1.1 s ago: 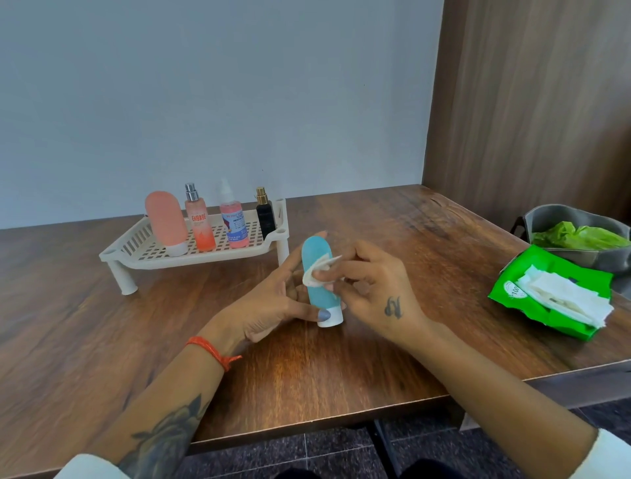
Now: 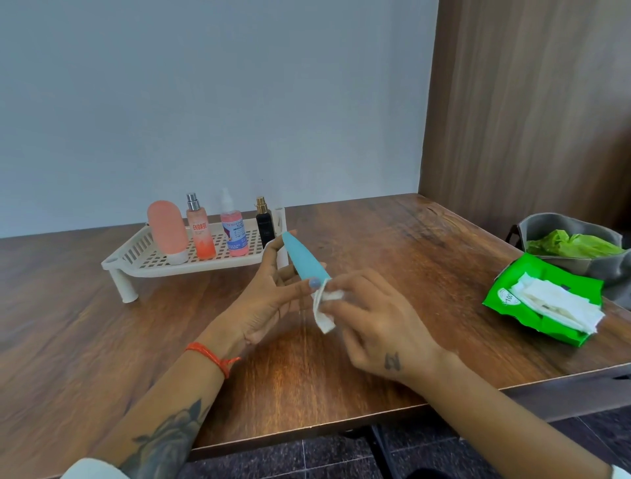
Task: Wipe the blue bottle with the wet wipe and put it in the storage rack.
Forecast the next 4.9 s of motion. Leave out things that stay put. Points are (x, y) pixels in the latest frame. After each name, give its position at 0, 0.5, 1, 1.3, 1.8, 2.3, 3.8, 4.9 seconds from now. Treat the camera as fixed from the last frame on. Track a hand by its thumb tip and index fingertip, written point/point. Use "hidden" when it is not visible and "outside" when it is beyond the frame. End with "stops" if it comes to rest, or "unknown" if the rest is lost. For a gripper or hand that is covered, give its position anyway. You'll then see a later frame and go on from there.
blue squeeze bottle with white cap: (308, 265) (302, 260) (298, 254) (300, 258) (303, 262) (304, 262) (99, 176) (126, 229)
crumpled white wet wipe: (323, 307) (337, 281) (330, 284) (347, 287) (347, 290) (352, 295) stops
left hand: (325, 290)/(303, 235) (316, 278)/(285, 224) (322, 281)/(281, 214) (323, 281)/(285, 212) (330, 280)/(290, 214) (332, 285)/(287, 217) (113, 243)/(98, 226) (118, 261)/(106, 247)
right hand: (340, 308)/(324, 299) (338, 282)/(329, 274) (328, 291)/(317, 285) (348, 278)/(345, 274) (344, 280)/(351, 273) (297, 245)/(292, 225) (104, 172)/(88, 164) (137, 219)/(107, 216)

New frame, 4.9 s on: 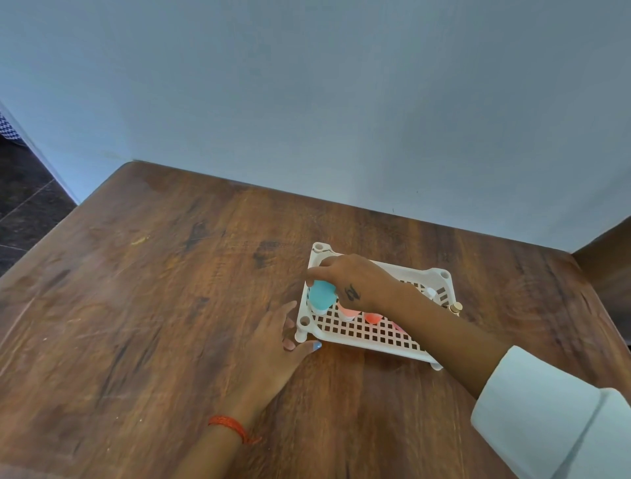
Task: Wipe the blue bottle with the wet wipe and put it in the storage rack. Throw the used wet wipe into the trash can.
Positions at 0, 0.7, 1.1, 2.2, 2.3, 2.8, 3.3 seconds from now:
crumpled white wet wipe: (500, 422) (500, 422) (500, 422) (513, 444) (533, 464) outside outside
left hand: (319, 339)/(296, 299) (323, 334)/(291, 285) (377, 359)/(350, 300) (506, 439)/(524, 434) (525, 454)/(547, 455) outside outside
right hand: (335, 291)/(305, 274) (344, 296)/(325, 256) (407, 337)/(410, 285) (526, 451)/(515, 436) (545, 474)/(537, 456) outside outside

